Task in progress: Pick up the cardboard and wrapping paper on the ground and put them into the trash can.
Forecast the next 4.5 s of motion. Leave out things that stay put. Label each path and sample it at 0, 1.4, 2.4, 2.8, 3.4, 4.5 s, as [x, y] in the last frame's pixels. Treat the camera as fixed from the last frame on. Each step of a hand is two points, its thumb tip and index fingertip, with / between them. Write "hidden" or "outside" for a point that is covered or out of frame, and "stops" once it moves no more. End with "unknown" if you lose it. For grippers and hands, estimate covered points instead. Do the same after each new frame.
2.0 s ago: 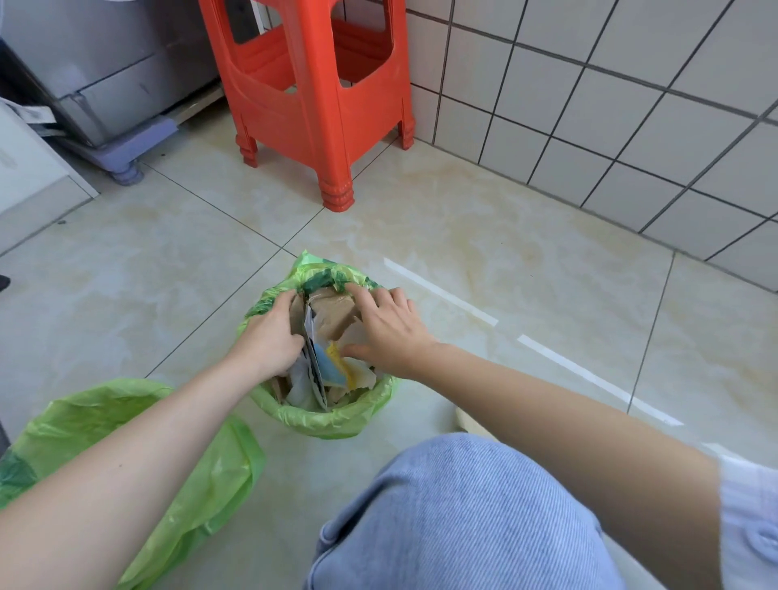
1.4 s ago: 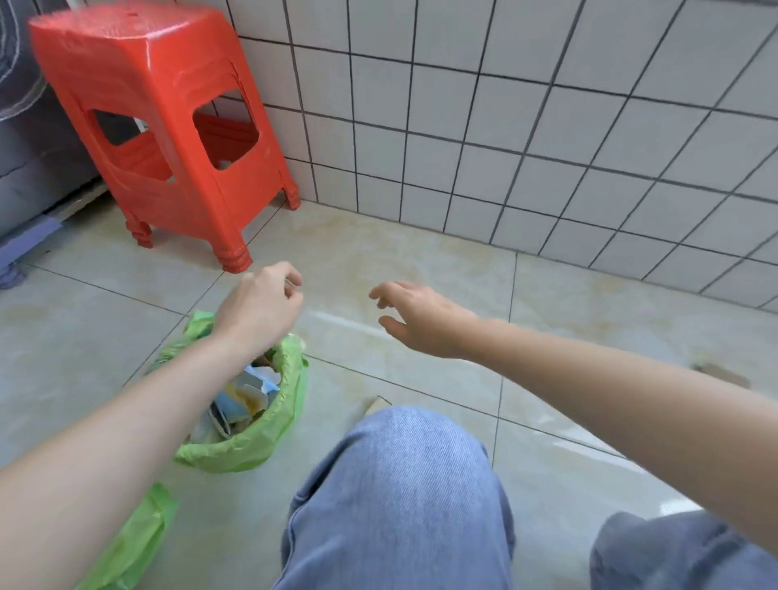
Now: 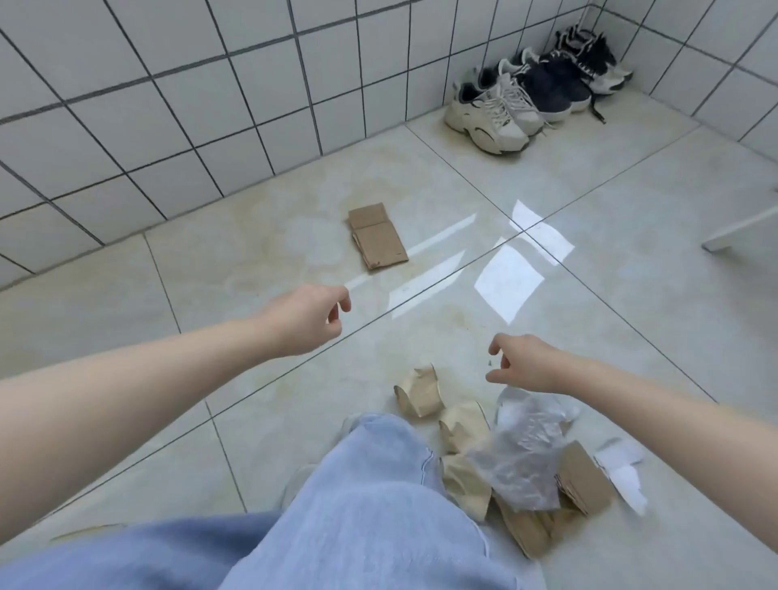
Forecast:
torn taped cardboard: [562, 501] [552, 485] [553, 437] [565, 419] [559, 435] [580, 477]
small cardboard piece with clear wrapping: [523, 453] [540, 426] [512, 377] [511, 366] [507, 375] [494, 391]
small white paper scraps: [622, 470] [622, 470] [622, 470] [622, 470] [622, 470] [612, 450]
left hand: [337, 318]/[347, 309] [508, 433]/[519, 386] [475, 348]/[483, 353] [518, 342]/[483, 342] [505, 374]/[502, 370] [486, 385]/[482, 380]
right hand: [485, 373]/[493, 350] [559, 496]/[590, 462] [583, 439]/[569, 437] [587, 421]/[584, 416] [603, 436]/[598, 435] [616, 475]/[610, 465]

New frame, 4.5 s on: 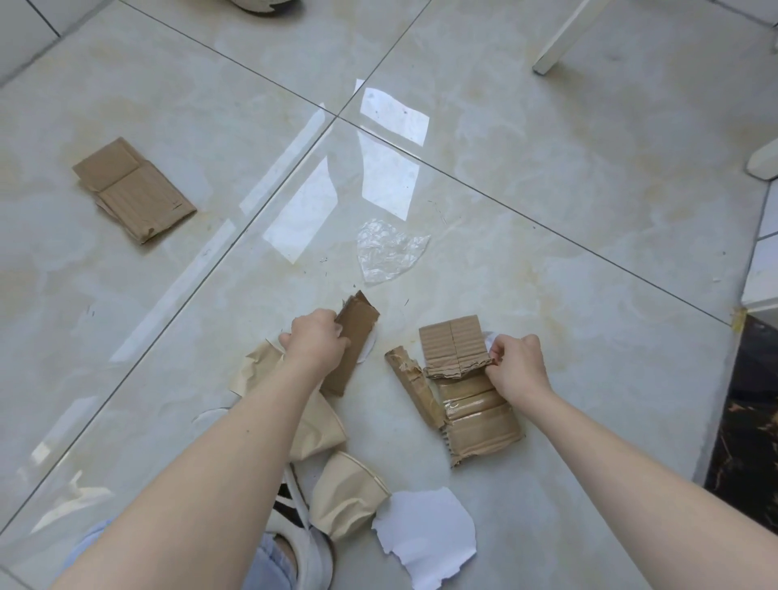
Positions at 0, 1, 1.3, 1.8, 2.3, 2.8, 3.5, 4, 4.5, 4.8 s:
torn taped cardboard: [464, 392] [395, 287] [385, 278] [379, 280] [357, 287] [367, 285] [455, 543] [460, 562] [492, 425] [479, 479]
flat folded cardboard: [135, 191] [135, 191] [135, 191] [135, 191] [128, 176] [116, 230] [228, 243] [283, 277] [266, 254] [258, 261]
small cardboard piece with clear wrapping: [349, 341] [158, 214] [95, 217] [119, 194] [157, 205] [138, 263] [231, 287] [272, 325] [259, 299] [249, 307]
small white paper scraps: [491, 343] [419, 215] [342, 193] [323, 194] [295, 196] [307, 192] [382, 543] hidden hidden hidden
torn white paper sheet: [425, 535] [425, 535] [425, 535] [425, 535] [425, 535] [425, 535] [425, 535] [425, 535] [424, 451] [423, 446]
left hand: [342, 335]/[336, 330] [170, 203]/[156, 194] [105, 223]/[86, 217] [118, 193]/[102, 193] [147, 206]/[119, 212] [140, 267]/[122, 273] [236, 295]/[231, 281] [280, 328]/[274, 314] [265, 306]/[259, 291] [258, 311]/[250, 298]
right hand: [500, 368]/[491, 362] [426, 260]/[448, 229] [394, 242]/[390, 248] [387, 244]/[387, 237] [364, 248]/[362, 241] [374, 253]/[362, 243] [441, 475]/[424, 487] [436, 488]/[420, 489] [483, 351]/[459, 371] [459, 418]/[446, 432]

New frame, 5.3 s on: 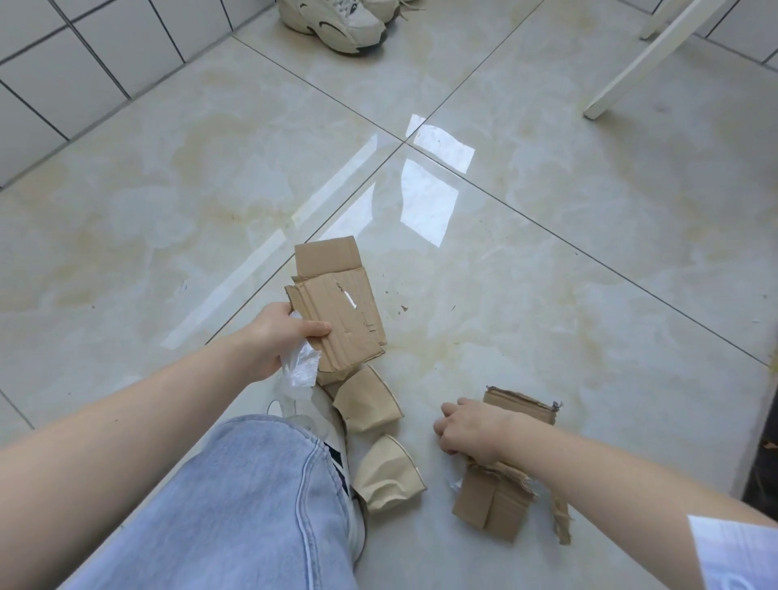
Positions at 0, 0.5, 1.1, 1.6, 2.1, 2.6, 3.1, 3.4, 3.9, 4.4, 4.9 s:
torn taped cardboard: [504, 477] [526, 391] [491, 391] [481, 382] [451, 335] [46, 279] hidden hidden hidden hidden hidden
flat folded cardboard: [339, 298] [393, 297] [425, 280] [416, 272] [334, 195] outside hidden hidden hidden hidden hidden
small cardboard piece with clear wrapping: [322, 328] [378, 322] [427, 300] [415, 290] [312, 233] hidden hidden hidden hidden hidden hidden
small white paper scraps: hidden [514, 340] [505, 346] [501, 329] [478, 262] [121, 62] hidden hidden hidden hidden hidden
torn white paper sheet: [461, 389] [464, 341] [475, 331] [476, 302] [432, 225] outside hidden hidden hidden hidden hidden
left hand: [329, 329]/[325, 320] [379, 335]/[373, 326] [423, 321]/[423, 314] [417, 310]/[420, 308] [330, 250]/[337, 249] outside unknown
right hand: [463, 436]/[452, 443] [541, 352]/[520, 352] [496, 351]/[511, 362] [489, 344]/[488, 343] [478, 303]/[455, 283] [167, 175]/[110, 127] unknown

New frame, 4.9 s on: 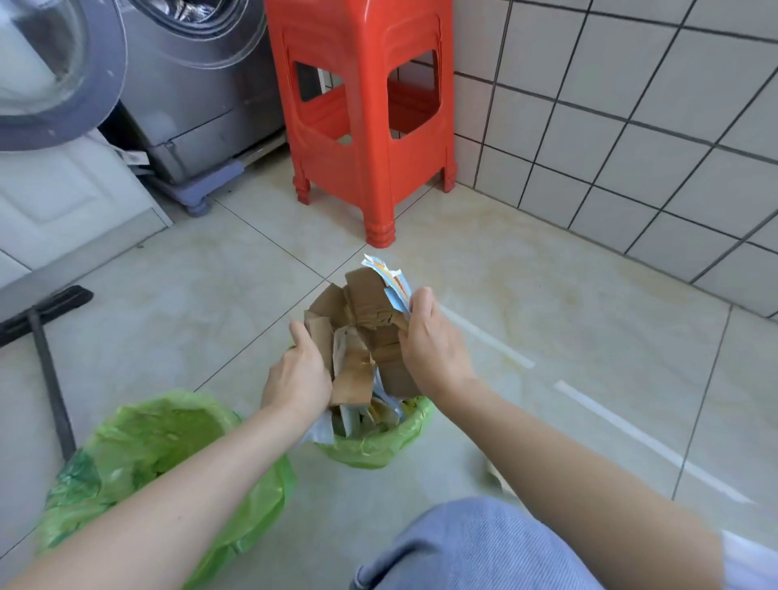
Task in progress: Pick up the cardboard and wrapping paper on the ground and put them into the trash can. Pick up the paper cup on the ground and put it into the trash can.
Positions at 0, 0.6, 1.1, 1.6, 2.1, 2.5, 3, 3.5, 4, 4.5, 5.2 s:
torn taped cardboard: [379, 335] [375, 346] [380, 346] [386, 344] [387, 334] [387, 336] [393, 348] stops
flat folded cardboard: [326, 319] [329, 329] [326, 327] [326, 332] stops
small cardboard piece with clear wrapping: [320, 350] [332, 358] [322, 378] [335, 368] [345, 351] [345, 382] stops
torn white paper sheet: [389, 282] [396, 336] [417, 330] [418, 332] [422, 339] [424, 346] [427, 354] stops
crushed tan paper cup: [498, 477] [498, 477] [498, 477] [498, 477] [498, 477] [498, 477] [498, 477] [498, 477] [498, 477] [498, 477] [578, 471]
left hand: [309, 362]/[299, 336] [325, 380]/[306, 348] [334, 349]/[303, 375] [331, 285]/[331, 295] [361, 380]/[373, 384] [376, 394]/[372, 395] [386, 356]/[393, 351] [570, 381]/[581, 383] [659, 469]/[657, 460] [584, 503]/[577, 454] [608, 528]/[625, 497]
right hand: [416, 320]/[412, 316] [410, 362]/[413, 363] [391, 344]/[424, 308] [420, 341]/[427, 348] [429, 348]/[428, 351] [420, 355]/[422, 338] [465, 350]/[471, 334] [689, 422]/[661, 405] outside outside outside

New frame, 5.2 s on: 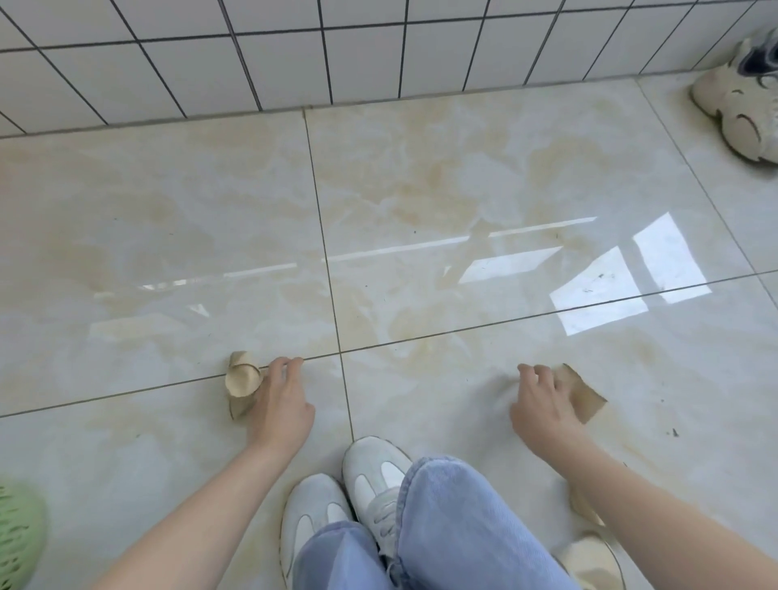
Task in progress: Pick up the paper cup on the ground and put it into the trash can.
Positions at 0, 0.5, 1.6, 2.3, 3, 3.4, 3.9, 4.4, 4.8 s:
crushed tan paper cup: [243, 384] [251, 365] [288, 371] outside hidden hidden outside hidden hidden
crushed tan paper cup: [579, 394] [570, 371] [498, 374] hidden hidden hidden hidden hidden hidden
left hand: [293, 406]/[296, 364] [275, 400]/[250, 340] [280, 385]/[294, 359] outside unknown
right hand: [527, 401]/[523, 375] [532, 400]/[549, 354] [498, 393]/[504, 366] [198, 296]/[202, 223] unknown

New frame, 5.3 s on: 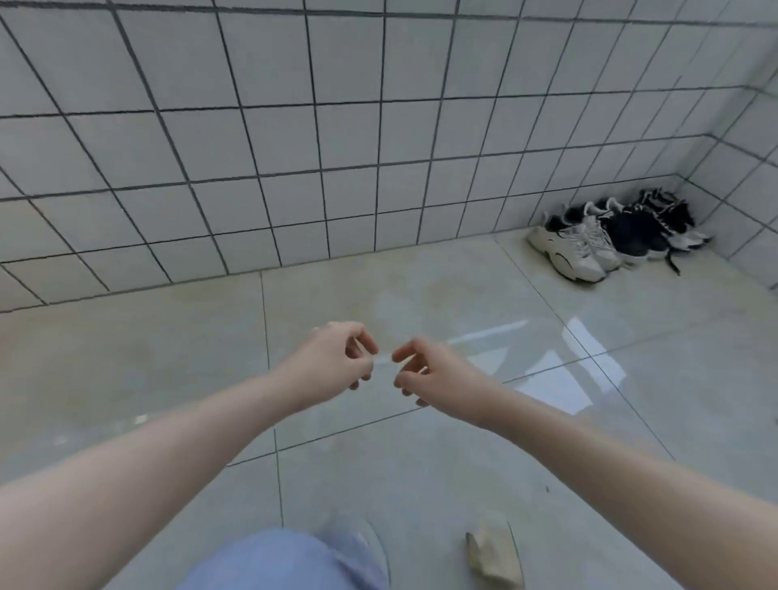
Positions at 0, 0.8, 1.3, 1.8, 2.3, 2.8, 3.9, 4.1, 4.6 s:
crushed tan paper cup: [494, 553] [494, 553] [493, 551] [431, 487] [331, 354] [180, 320] outside outside outside
crushed tan paper cup: outside outside outside [472, 552] [384, 408] [218, 331] outside outside hidden
left hand: [363, 362]/[372, 358] [469, 526]/[492, 506] [466, 546]/[478, 550] [419, 493]/[431, 464] [332, 362]/[320, 360] [176, 316]/[164, 322] outside unknown
right hand: [397, 374]/[390, 358] outside/[492, 585] outside outside/[482, 543] [364, 404]/[387, 390] [191, 319]/[221, 313] outside unknown

